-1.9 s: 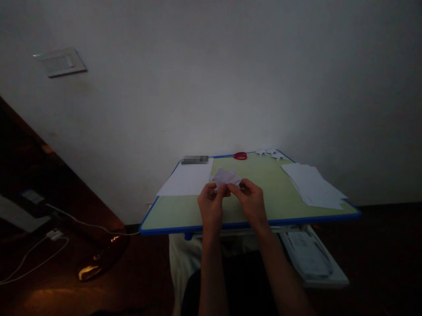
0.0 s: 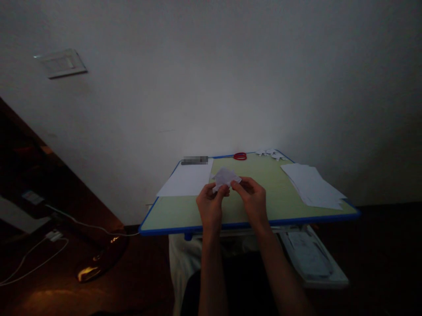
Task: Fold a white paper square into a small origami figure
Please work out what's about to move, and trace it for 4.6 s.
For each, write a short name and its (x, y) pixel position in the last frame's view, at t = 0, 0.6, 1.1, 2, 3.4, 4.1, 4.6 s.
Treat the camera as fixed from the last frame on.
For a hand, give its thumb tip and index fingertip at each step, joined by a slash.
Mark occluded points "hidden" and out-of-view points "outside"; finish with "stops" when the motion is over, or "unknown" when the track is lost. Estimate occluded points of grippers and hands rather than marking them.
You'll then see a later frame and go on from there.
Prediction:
left hand: (227, 185)/(220, 184) (227, 185)/(221, 184) (226, 185)/(220, 184) (225, 184)/(227, 197) (218, 182)/(226, 199) (224, 182)/(221, 183) (232, 187)/(230, 192)

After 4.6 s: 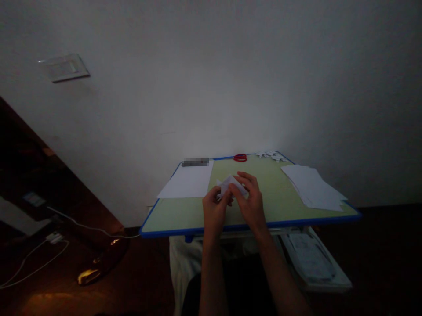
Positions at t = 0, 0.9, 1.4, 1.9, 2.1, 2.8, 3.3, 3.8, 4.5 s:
folded white origami paper: (231, 185) (229, 189) (232, 186) (239, 182) (239, 182) (239, 183) (235, 188) (234, 190) (229, 184)
left hand: (233, 189)/(230, 194) (230, 188)/(232, 197) (228, 185)/(231, 193) (194, 165)/(196, 154) (196, 168)/(198, 157) (200, 160)/(200, 158) (224, 180)/(227, 187) (234, 192)/(231, 197) (228, 187)/(226, 190)
right hand: (233, 185)/(232, 179) (231, 187)/(228, 181) (233, 183)/(232, 183) (244, 178)/(242, 178) (244, 178)/(242, 179) (242, 180)/(241, 180) (240, 180)/(239, 182) (236, 185)/(236, 182) (237, 183)/(237, 178)

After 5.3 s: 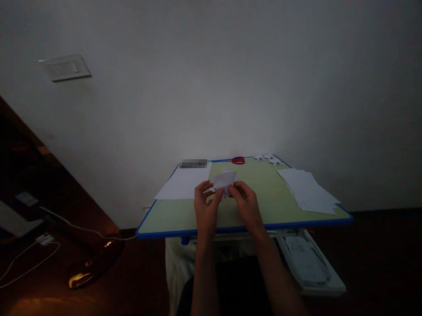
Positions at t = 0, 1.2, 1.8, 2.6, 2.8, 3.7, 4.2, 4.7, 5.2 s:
folded white origami paper: (224, 182) (220, 187) (219, 187) (224, 184) (224, 183) (217, 186) (218, 185) (217, 186) (219, 192)
left hand: (221, 190)/(210, 183) (216, 189)/(212, 192) (217, 190)/(214, 192) (215, 190)/(217, 189) (221, 191)/(216, 193) (225, 193)/(222, 196) (224, 193)/(221, 195) (224, 194)/(221, 194) (211, 194)/(204, 182)

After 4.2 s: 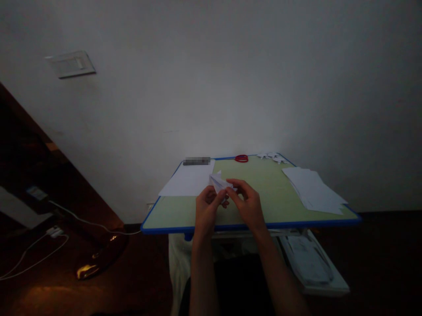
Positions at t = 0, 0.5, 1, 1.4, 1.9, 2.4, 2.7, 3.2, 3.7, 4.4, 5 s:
left hand: (227, 191)/(224, 192) (226, 192)/(224, 192) (213, 191)/(206, 179) (214, 192)/(208, 184) (216, 189)/(206, 184) (218, 189)/(212, 183) (218, 192)/(212, 184) (219, 190)/(212, 185) (219, 192)/(213, 183) (217, 191)/(214, 185) (216, 190)/(206, 183)
right hand: (228, 189)/(226, 182) (228, 189)/(228, 181) (232, 188)/(226, 188) (231, 189)/(227, 185) (226, 193)/(225, 192) (227, 192)/(228, 190) (229, 191)/(227, 188) (229, 191)/(228, 190) (230, 189)/(231, 186) (229, 189)/(233, 187) (224, 196)/(227, 191)

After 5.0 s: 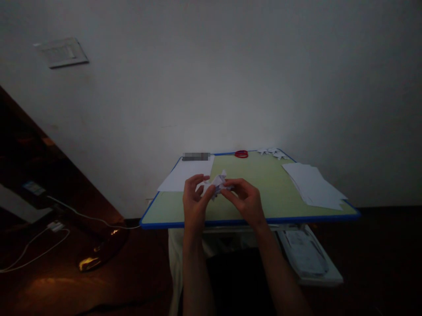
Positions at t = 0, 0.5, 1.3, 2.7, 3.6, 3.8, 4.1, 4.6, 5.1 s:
folded white origami paper: (216, 183) (215, 184) (217, 188) (215, 189) (219, 184) (220, 184) (224, 180) stops
left hand: (214, 186)/(203, 179) (216, 190)/(210, 180) (217, 189)/(216, 187) (217, 187)/(213, 184) (221, 192)/(216, 184) (223, 194)/(217, 188) (222, 195)/(214, 183) (224, 191)/(218, 181) (224, 191)/(214, 176)
right hand: (222, 192)/(225, 186) (223, 190)/(223, 186) (222, 192)/(223, 181) (222, 191)/(223, 190) (225, 186)/(228, 183) (227, 185)/(229, 182) (233, 180)/(237, 179) stops

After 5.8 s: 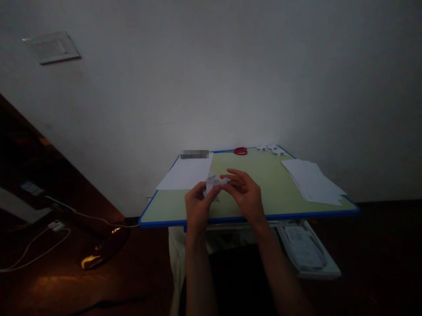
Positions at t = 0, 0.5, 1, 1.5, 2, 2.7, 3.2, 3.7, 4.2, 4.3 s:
folded white origami paper: (214, 184) (215, 182) (218, 186) (216, 186) (218, 188) (220, 187) (219, 187) (218, 193) (208, 184) (208, 184)
left hand: (221, 186)/(217, 185) (219, 185)/(216, 180) (220, 185)/(218, 185) (219, 185)/(215, 183) (222, 185)/(218, 185) (217, 181)/(218, 182) (218, 183)/(219, 185) (219, 184)/(218, 187) (208, 180)/(208, 182) (208, 180)/(208, 182)
right hand: (223, 185)/(227, 171) (222, 184)/(224, 186) (223, 185)/(226, 188) (222, 186)/(224, 190) (226, 185)/(230, 192) (226, 181)/(229, 185) (222, 184)/(227, 185) (220, 186)/(225, 189) (213, 197)/(218, 198) (213, 198)/(216, 199)

